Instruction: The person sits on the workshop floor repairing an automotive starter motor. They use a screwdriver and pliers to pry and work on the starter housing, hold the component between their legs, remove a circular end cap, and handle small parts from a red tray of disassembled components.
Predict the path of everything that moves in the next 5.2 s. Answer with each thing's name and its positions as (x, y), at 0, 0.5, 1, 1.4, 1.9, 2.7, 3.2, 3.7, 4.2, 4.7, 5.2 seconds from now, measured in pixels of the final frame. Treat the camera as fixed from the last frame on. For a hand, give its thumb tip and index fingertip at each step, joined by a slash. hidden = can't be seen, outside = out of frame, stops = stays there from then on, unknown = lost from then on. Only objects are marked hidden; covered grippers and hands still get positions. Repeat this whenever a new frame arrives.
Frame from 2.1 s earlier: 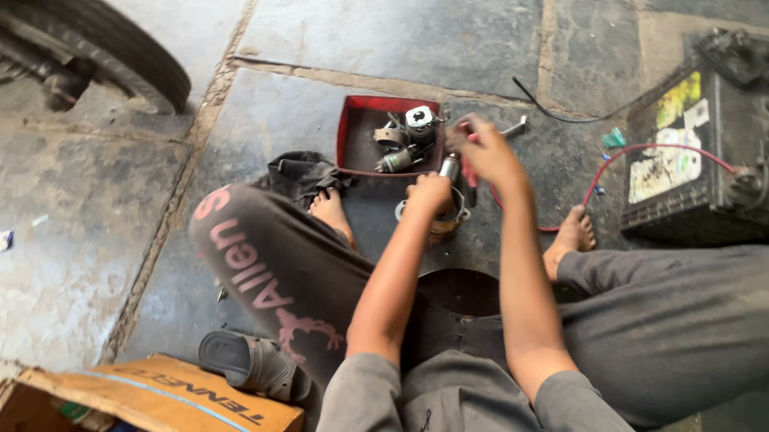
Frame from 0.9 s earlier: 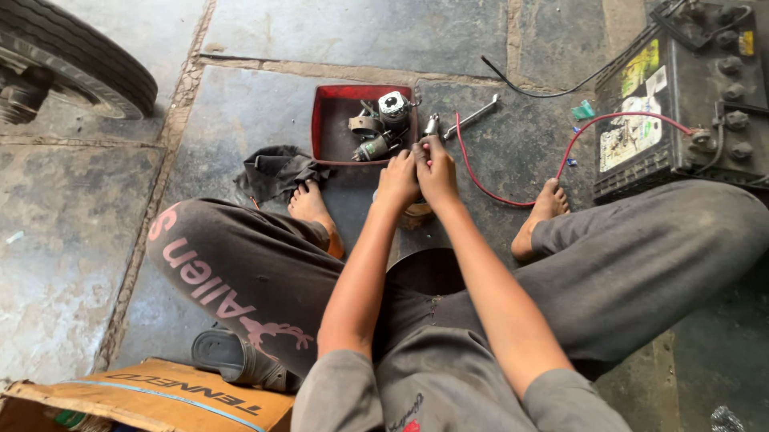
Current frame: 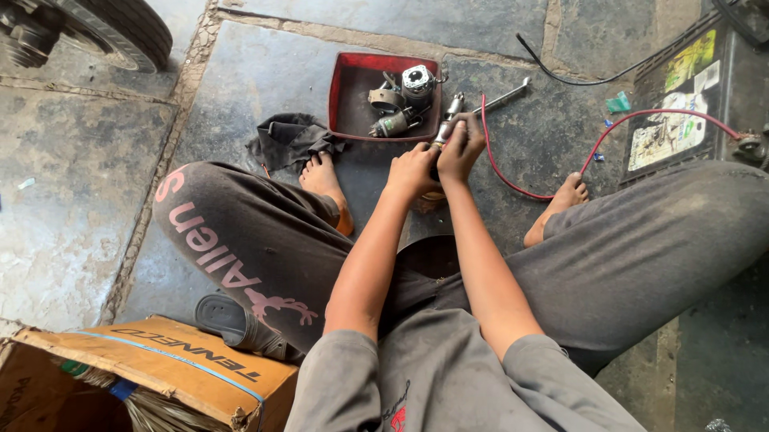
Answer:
red-handled pliers: (451, 140) (453, 135) (449, 136) (448, 139) (450, 139) (452, 138) (451, 141) (500, 142) (494, 143) (492, 140) (483, 136)
left hand: (444, 185)/(439, 150) (443, 189)/(437, 152) (442, 188)/(439, 147) (442, 189)/(440, 148) (443, 189)/(440, 146) (443, 192)/(436, 152) (438, 193)/(435, 150) (424, 150)/(423, 146) (425, 175)/(425, 175) (437, 178)/(435, 177) (436, 177)/(435, 172)
right hand: (464, 112)/(452, 120) (469, 109)/(456, 118) (466, 105)/(453, 114) (467, 109)/(455, 118) (468, 110)/(458, 120) (469, 112)/(456, 122) (466, 112)/(456, 119) (564, 129)/(549, 127) (571, 122)/(542, 123) (563, 113)/(538, 120) (544, 106)/(524, 112)

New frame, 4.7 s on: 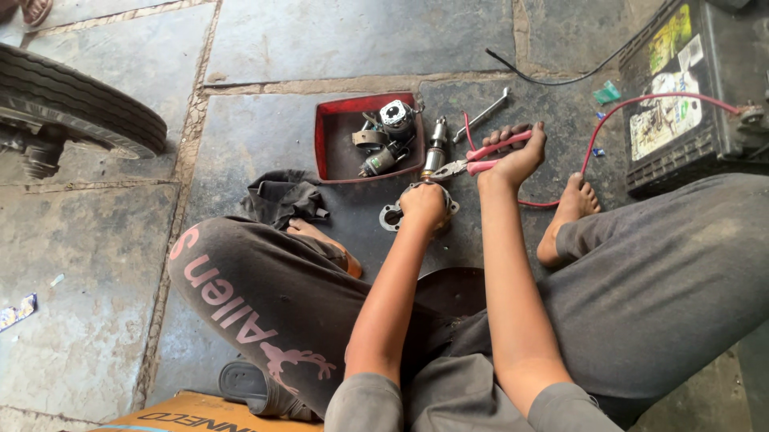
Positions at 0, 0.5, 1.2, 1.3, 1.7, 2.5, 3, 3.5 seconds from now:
red-handled pliers: (479, 160) (469, 158) (449, 179) (449, 174) (438, 172) (441, 169) (426, 174) (491, 145)
left hand: (437, 203)/(435, 202) (435, 202)/(434, 197) (421, 182)/(414, 180) (418, 180)/(411, 179) (415, 178)/(410, 181) (425, 187)/(415, 189) (421, 186)/(411, 186) (434, 183)/(431, 182)
right hand: (546, 120)/(521, 131) (524, 118)/(505, 126) (470, 154)/(449, 162) (469, 152)/(450, 160) (450, 153)/(436, 161) (455, 144)/(440, 156) (435, 146)/(426, 158) (536, 90)/(513, 106)

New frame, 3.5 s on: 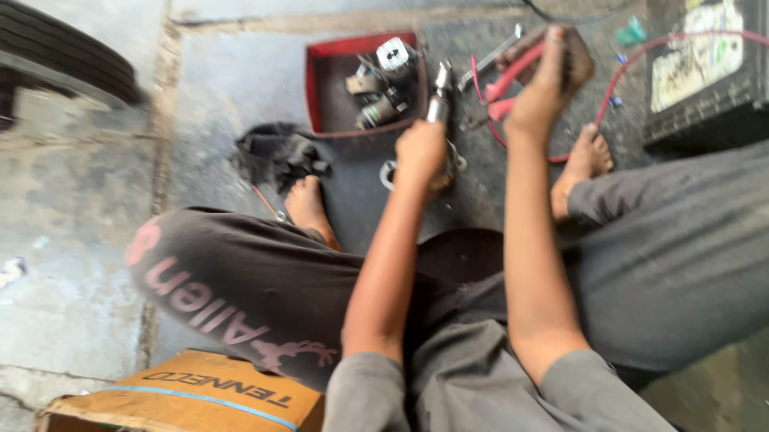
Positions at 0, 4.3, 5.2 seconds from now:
red-handled pliers: (505, 94) (618, 86) (609, 85)
left hand: (436, 136)/(433, 135) (372, 25)/(396, 20) (397, 36)/(405, 30)
right hand: (562, 26)/(533, 47) outside/(714, 48) outside/(704, 46)

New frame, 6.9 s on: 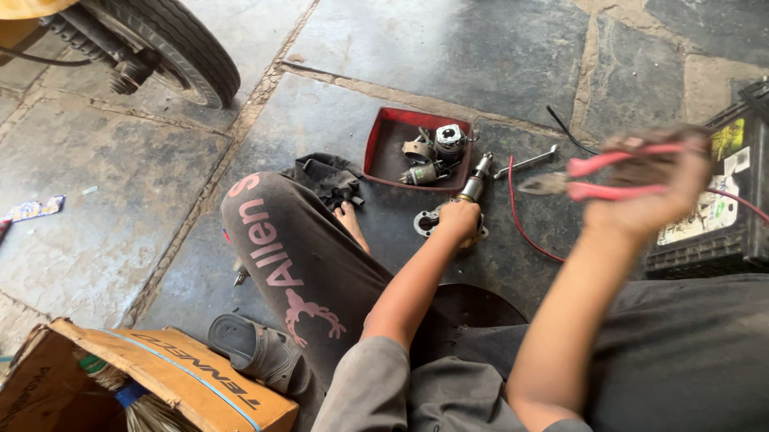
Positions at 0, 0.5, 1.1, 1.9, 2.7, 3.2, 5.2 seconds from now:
red-handled pliers: (597, 176) (574, 171) (520, 181) (494, 190) (471, 201) (479, 204) (567, 194)
starter motor housing: (452, 228) (455, 223) (463, 222) (451, 227) (449, 238) (452, 239) (465, 215)
left hand: (473, 226)/(472, 220) (476, 228)/(480, 220) (481, 198)/(482, 192) (473, 216)/(461, 202) (435, 236)/(439, 230) (437, 236)/(439, 231) (497, 234)/(495, 224)
right hand: (693, 145)/(663, 148) (639, 128)/(619, 132) (545, 138)/(538, 151) (515, 166)/(511, 172) (489, 180)/(470, 188) (503, 180)/(483, 186) (614, 156)/(597, 156)

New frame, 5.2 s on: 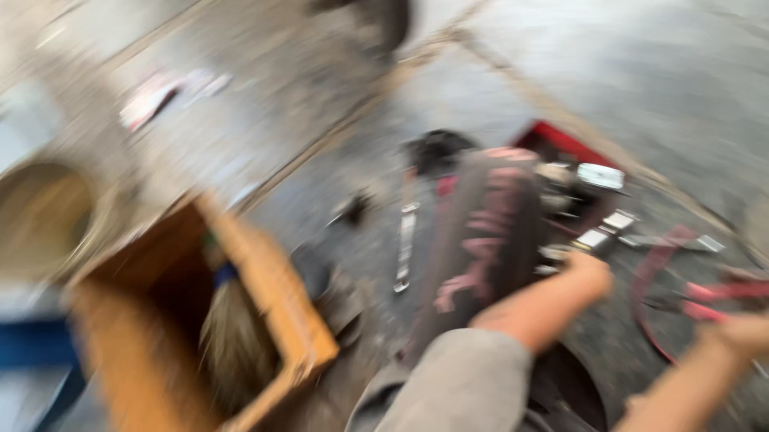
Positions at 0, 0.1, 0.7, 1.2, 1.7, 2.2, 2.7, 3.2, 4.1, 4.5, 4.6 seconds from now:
red-handled pliers: (711, 301) (703, 307) (651, 300) (681, 309) outside outside outside outside outside outside outside
starter motor housing: (567, 260) (550, 266) (524, 285) (527, 296) (552, 282) (535, 273) (559, 252) (548, 262) (500, 242) (508, 253) (512, 254)
left hand: (592, 295)/(592, 284) (590, 289)/(588, 285) (547, 300)/(541, 302) (552, 315)/(550, 320) (563, 254)/(567, 249) (558, 281)/(558, 277) (596, 276)/(605, 271) (582, 280)/(581, 274) (546, 258)/(544, 248) (551, 275)/(548, 262) (551, 275)/(546, 262)
right hand: outside outside (716, 295)/(689, 283) outside/(743, 307) outside outside unknown

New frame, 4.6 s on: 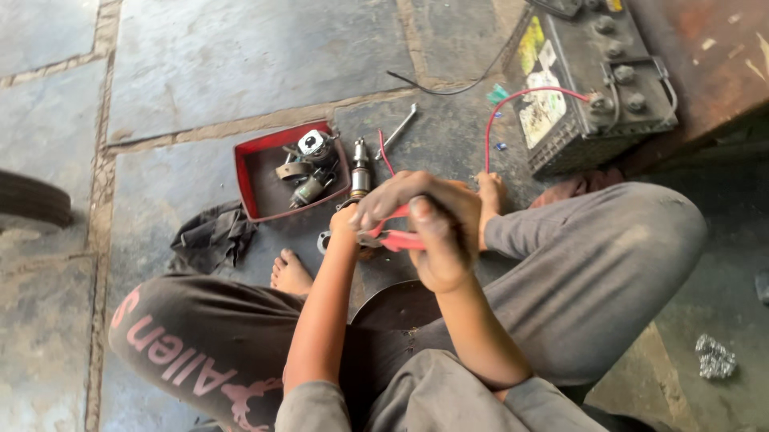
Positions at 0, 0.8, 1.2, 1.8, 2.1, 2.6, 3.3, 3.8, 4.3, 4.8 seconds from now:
red-handled pliers: (396, 230) (425, 209) (424, 208) (414, 208) (399, 211) (395, 206) (391, 207) (388, 211) (387, 210) (381, 212)
starter motor housing: (342, 236) (359, 224) stops
right hand: (421, 201)/(384, 213) (492, 164)/(455, 177) (488, 162)/(457, 173) (477, 159)/(440, 172) (454, 161)/(417, 176) (440, 153)/(410, 168) (434, 158)/(409, 172) (428, 162)/(405, 175) (426, 163)/(401, 174) (421, 162)/(393, 173)

